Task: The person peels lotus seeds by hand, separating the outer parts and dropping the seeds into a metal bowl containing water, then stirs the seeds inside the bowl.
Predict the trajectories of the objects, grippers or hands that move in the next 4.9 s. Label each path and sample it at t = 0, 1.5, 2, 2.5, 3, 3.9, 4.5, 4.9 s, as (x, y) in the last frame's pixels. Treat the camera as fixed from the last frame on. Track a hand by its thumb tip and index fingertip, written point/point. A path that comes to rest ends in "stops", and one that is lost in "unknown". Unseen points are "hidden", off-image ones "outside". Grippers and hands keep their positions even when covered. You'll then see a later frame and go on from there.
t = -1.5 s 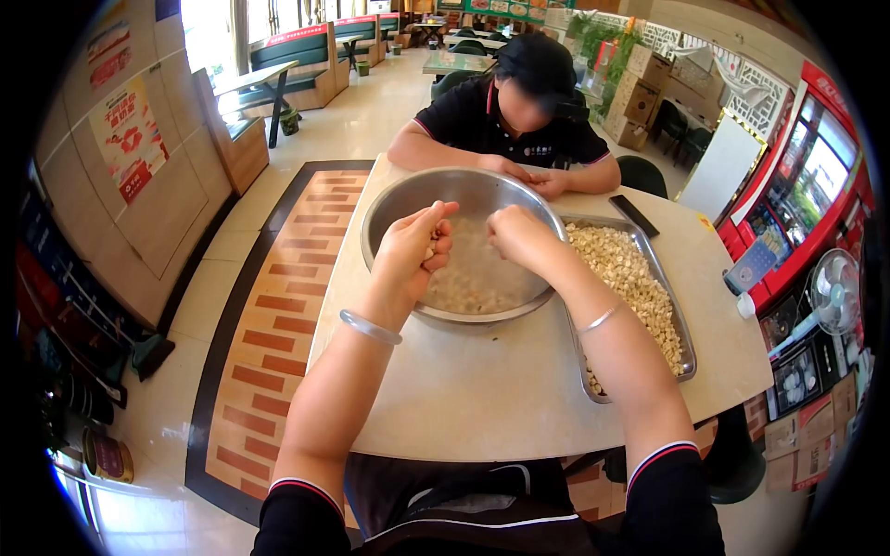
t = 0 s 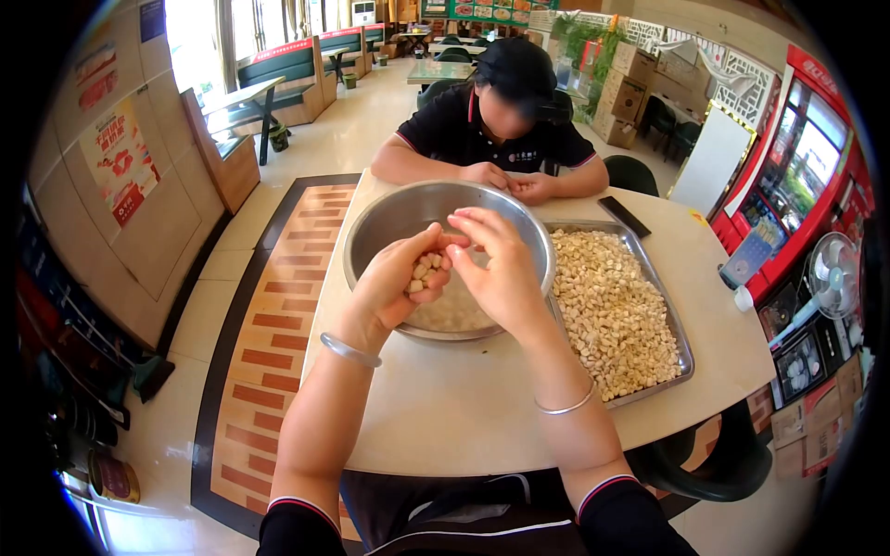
handful of lotus seeds: (426, 271) (412, 282) (411, 282) hidden hidden hidden (412, 280) hidden
pale lotus seed: hidden (453, 235) (449, 232) (452, 235) (453, 238) (464, 253) (449, 233) (453, 238)
left hand: (432, 223)/(458, 245) (439, 234)/(448, 249) (435, 231)/(445, 242) (443, 234)/(451, 239) (446, 238)/(456, 236) (458, 249)/(462, 250) (438, 234)/(450, 237) (445, 238)/(458, 246)
right hand: (458, 242)/(457, 222) (464, 229)/(459, 231) (463, 232)/(459, 225) (463, 236)/(466, 235) (471, 285)/(477, 283) (471, 251)/(473, 248) (473, 253)/(461, 237) (460, 244)/(454, 228)

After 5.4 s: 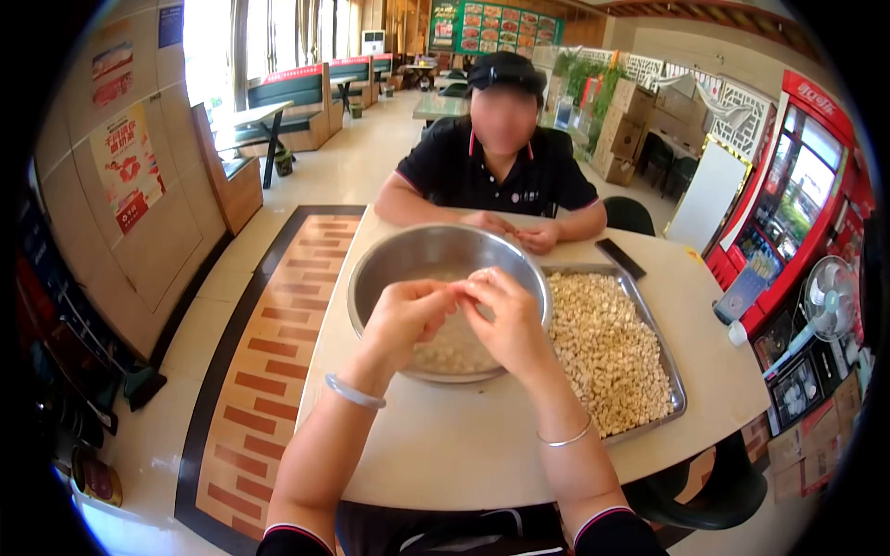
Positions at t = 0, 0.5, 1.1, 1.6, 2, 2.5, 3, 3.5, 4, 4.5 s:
left hand: (451, 293)/(458, 301) (452, 295)/(456, 306) (448, 290)/(457, 303) (448, 280)/(457, 287) (452, 290)/(458, 293) (453, 285)/(457, 291) (455, 286)/(459, 296) (461, 293)/(458, 301) (441, 284)/(445, 292) (431, 272)/(446, 286)
right hand: (464, 295)/(461, 285) (466, 300)/(460, 287) (470, 295)/(466, 283) (475, 290)/(471, 282) (473, 295)/(475, 289) (468, 295)/(463, 284) (468, 293)/(464, 285) (468, 288)/(464, 289) (485, 325)/(473, 325) (450, 295)/(447, 280)

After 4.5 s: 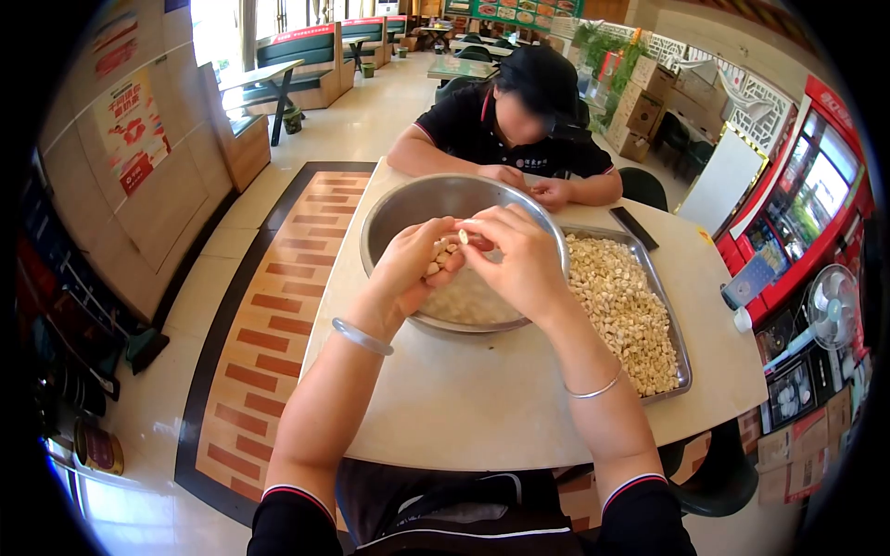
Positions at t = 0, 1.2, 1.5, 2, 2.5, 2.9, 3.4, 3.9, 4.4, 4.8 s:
handful of lotus seeds: (442, 254) (460, 250) (457, 258) hidden hidden hidden (442, 253) (433, 248) (440, 235) (458, 237)
pale lotus seed: (463, 236) (485, 224) (500, 222) (502, 226) hidden hidden hidden hidden hidden hidden
left hand: (451, 216)/(465, 232) (472, 214)/(491, 214) (490, 215)/(499, 229) (482, 219)/(492, 225) (482, 219)/(489, 222) (464, 210)/(467, 217) (462, 209)/(466, 221) (444, 224)/(450, 215) (442, 211)/(457, 198) (458, 208)/(479, 197)
right hand: (470, 240)/(468, 225) (488, 227)/(485, 209) (512, 229)/(507, 217) (511, 226)/(501, 221) (501, 241)/(497, 225) (489, 260)/(484, 255) (482, 217)/(481, 222) (571, 236)/(571, 230) (461, 242)/(451, 234) (474, 247)/(479, 233)

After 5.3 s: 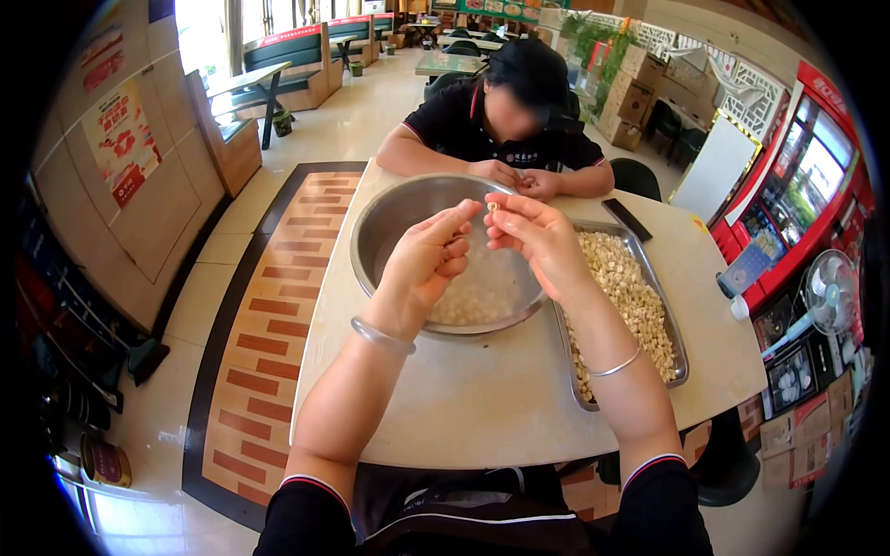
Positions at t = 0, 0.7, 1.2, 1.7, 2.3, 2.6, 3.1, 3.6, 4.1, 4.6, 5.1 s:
handful of lotus seeds: hidden hidden (451, 254) (457, 254) hidden hidden hidden hidden (469, 264) (463, 265) hidden
pale lotus seed: (492, 207) (502, 231) hidden hidden hidden hidden hidden hidden hidden hidden hidden
pale lotus seed: hidden hidden hidden (475, 219) (489, 225) (496, 227) (496, 234) (511, 240) hidden hidden hidden
left hand: (465, 205)/(476, 207) (489, 228)/(495, 233) (444, 195)/(489, 223) (461, 200)/(484, 223) (486, 226)/(488, 239) (487, 227)/(491, 237) (489, 234)/(492, 246) (491, 237)/(502, 249) (477, 232)/(499, 234) (459, 206)/(499, 241) (486, 224)/(488, 234)
right hand: (504, 207)/(487, 200) (506, 241)/(500, 225) (518, 248)/(512, 235) (486, 219)/(477, 216) (499, 235)/(489, 219) (505, 235)/(498, 219) (501, 247)/(496, 230) (515, 244)/(515, 236) (503, 252)/(499, 239) (516, 257)/(514, 244) (502, 233)/(495, 229)

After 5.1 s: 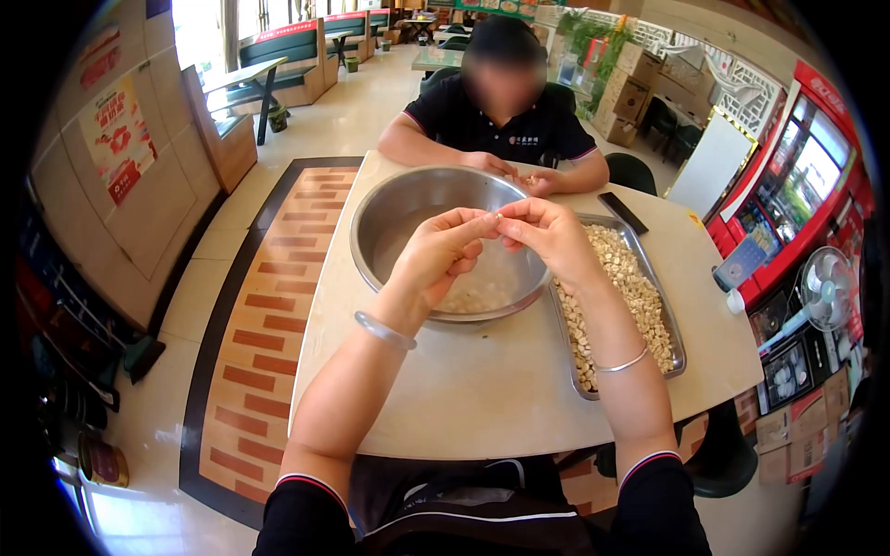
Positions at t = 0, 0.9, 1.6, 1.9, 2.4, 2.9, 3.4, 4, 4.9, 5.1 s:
handful of lotus seeds: hidden hidden hidden hidden (447, 247) (443, 240) hidden hidden (465, 234) (465, 234)
pale lotus seed: hidden hidden hidden hidden hidden (454, 233) (493, 208) (500, 222) (510, 229) (508, 232)
left hand: (488, 211)/(489, 222) (488, 223)/(489, 233) (495, 222)/(496, 231) (499, 228)/(498, 238) (442, 205)/(462, 216) (424, 192)/(466, 201) (473, 208)/(479, 218) (490, 220)/(493, 226) (503, 228)/(505, 233) (499, 227)/(502, 233)
right hand: (503, 220)/(495, 217) (504, 228)/(501, 221) (507, 234)/(501, 219) (512, 238)/(506, 222) (605, 261)/(595, 251) (462, 240)/(460, 224) (491, 218)/(492, 204) (507, 228)/(504, 214) (519, 238)/(510, 222) (516, 243)/(510, 222)

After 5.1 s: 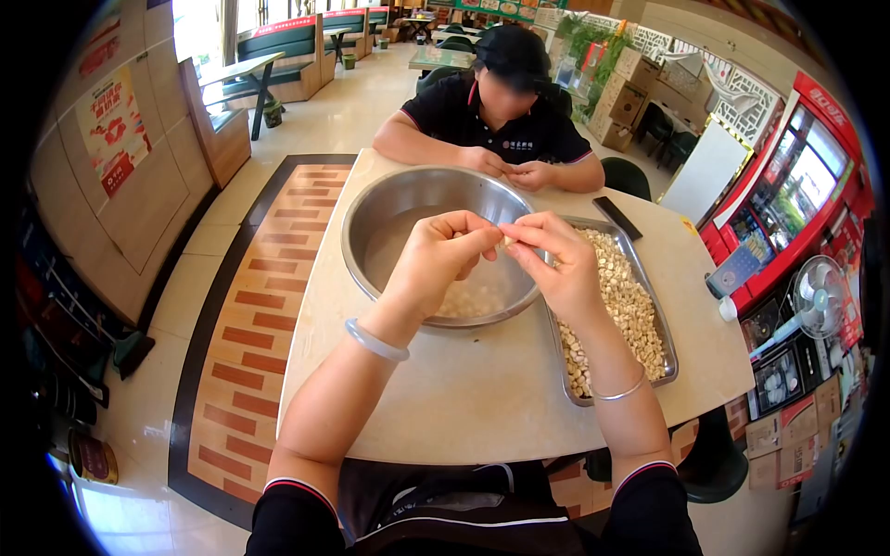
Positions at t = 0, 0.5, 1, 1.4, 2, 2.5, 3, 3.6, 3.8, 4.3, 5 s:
handful of lotus seeds: (459, 237) (459, 238) (436, 246) (440, 237) hidden hidden (455, 245) (456, 248) hidden hidden hidden
pale lotus seed: hidden hidden hidden hidden (498, 229) (512, 236) (574, 282) hidden hidden hidden hidden
left hand: (494, 231)/(496, 237) (502, 235)/(500, 239) (430, 202)/(452, 213) (402, 193)/(457, 209) (490, 229)/(494, 235) (495, 232)/(503, 239) (431, 191)/(473, 214) (465, 198)/(486, 223) (480, 215)/(484, 223) (494, 227)/(499, 236) (490, 227)/(499, 242)
right hand: (511, 248)/(505, 227) (520, 238)/(503, 226) (588, 271)/(580, 256) (448, 259)/(436, 247) (508, 237)/(507, 229) (513, 244)/(514, 231) (548, 272)/(544, 259) (482, 238)/(490, 210) (498, 234)/(503, 202) (503, 235)/(503, 219) (515, 240)/(514, 230)

